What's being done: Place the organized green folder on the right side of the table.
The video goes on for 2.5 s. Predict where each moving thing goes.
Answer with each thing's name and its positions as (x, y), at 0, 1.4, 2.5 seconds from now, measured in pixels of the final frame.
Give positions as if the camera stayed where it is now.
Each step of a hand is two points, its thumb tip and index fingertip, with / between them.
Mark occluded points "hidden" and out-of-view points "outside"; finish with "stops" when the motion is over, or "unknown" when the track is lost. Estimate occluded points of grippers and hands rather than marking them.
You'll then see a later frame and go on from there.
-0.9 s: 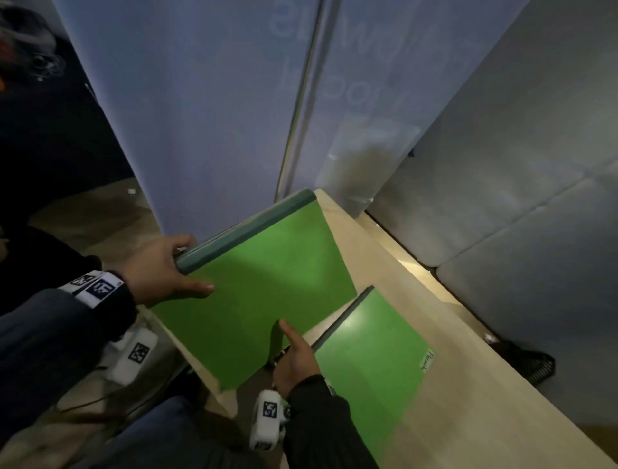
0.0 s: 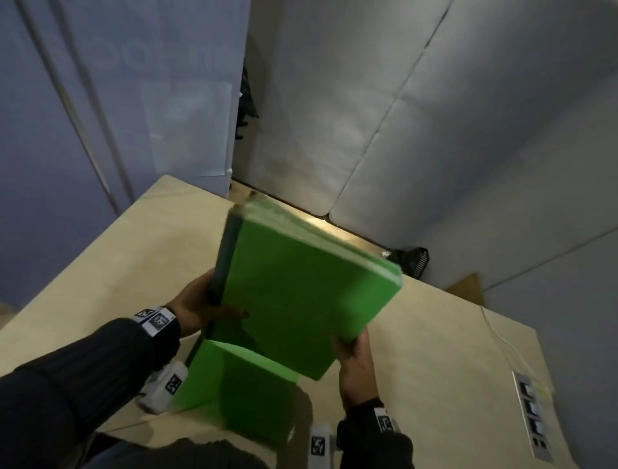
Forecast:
thick green folder with gray spine: (301, 288) (257, 349) (253, 338)
green folder with white label: (253, 372) (253, 372) (263, 308)
left hand: (247, 316)/(244, 279) (224, 352)/(200, 331) (224, 338)/(214, 326)
right hand: (336, 336)/(344, 308) (290, 377)/(294, 381) (288, 360)/(289, 354)

